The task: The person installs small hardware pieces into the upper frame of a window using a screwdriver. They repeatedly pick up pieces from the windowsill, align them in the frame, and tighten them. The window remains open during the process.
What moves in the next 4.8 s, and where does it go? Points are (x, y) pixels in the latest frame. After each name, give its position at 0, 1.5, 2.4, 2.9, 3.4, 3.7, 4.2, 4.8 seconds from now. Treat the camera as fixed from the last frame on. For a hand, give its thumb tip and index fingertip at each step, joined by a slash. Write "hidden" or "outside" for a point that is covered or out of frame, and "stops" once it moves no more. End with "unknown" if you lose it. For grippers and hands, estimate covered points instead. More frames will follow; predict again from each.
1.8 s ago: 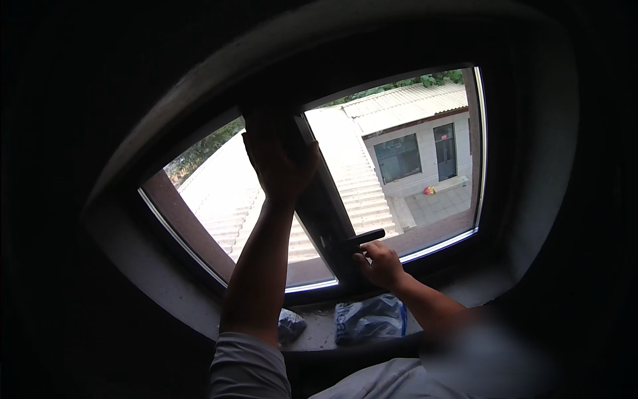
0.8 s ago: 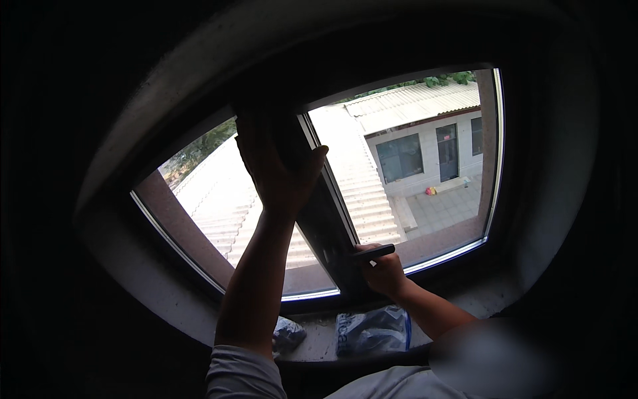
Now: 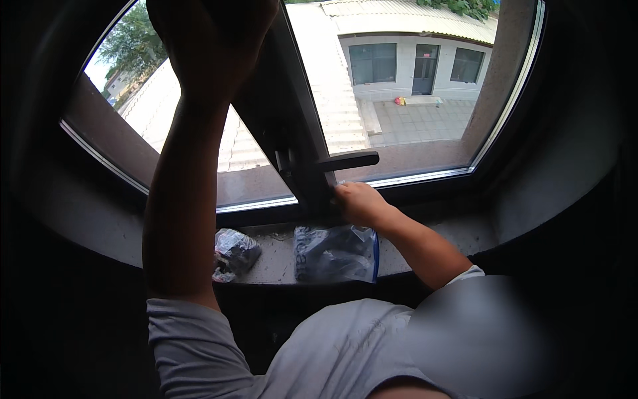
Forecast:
black window handle: (347, 161) (347, 161) (347, 161) (324, 159) (303, 169) stops
left hand: outside outside (294, 5)/outside outside outside outside (280, 36)/outside (235, 260)/(230, 254)
right hand: (337, 203)/(342, 199) (451, 175)/(451, 190) (360, 155)/(367, 140) (309, 160)/(339, 163) (283, 170)/(287, 177) (367, 215)/(371, 206) (375, 237)/(379, 239) (368, 231)/(365, 224)

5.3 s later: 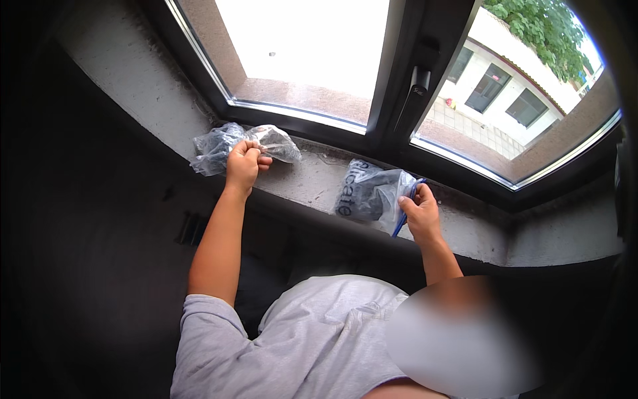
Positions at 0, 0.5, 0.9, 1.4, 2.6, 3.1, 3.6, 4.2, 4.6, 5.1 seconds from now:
zip bag with blue seal: (377, 196) (356, 179) (364, 182) (365, 181) (366, 183) (365, 182) (342, 168) (352, 166) (345, 176) (302, 254)
clear parts bag with red print: (272, 145) (323, 195) (337, 198) (345, 203) (345, 207) (344, 210) (317, 187) hidden hidden hidden
clear bag of gray parts: (213, 149) (213, 149) (213, 149) (231, 148) (235, 149) (234, 149) (265, 162) (306, 159) (303, 182) (274, 258)
left hand: (256, 150)/(261, 148) (342, 186)/(346, 181) (283, 155)/(285, 146) (210, 172)/(209, 162) (215, 155)/(211, 157) (206, 146)/(209, 150) (258, 144)/(262, 147) (322, 198)/(320, 195) (306, 267)/(303, 264) (292, 293)/(283, 277)
right hand: (400, 197)/(403, 191) (353, 193)/(364, 153) (351, 189)/(353, 190) (362, 192)/(360, 193) (366, 198)/(364, 198) (368, 203)/(365, 201) (330, 167)/(321, 166) (308, 162)/(300, 168) (313, 184)/(311, 179) (291, 264)/(277, 257)

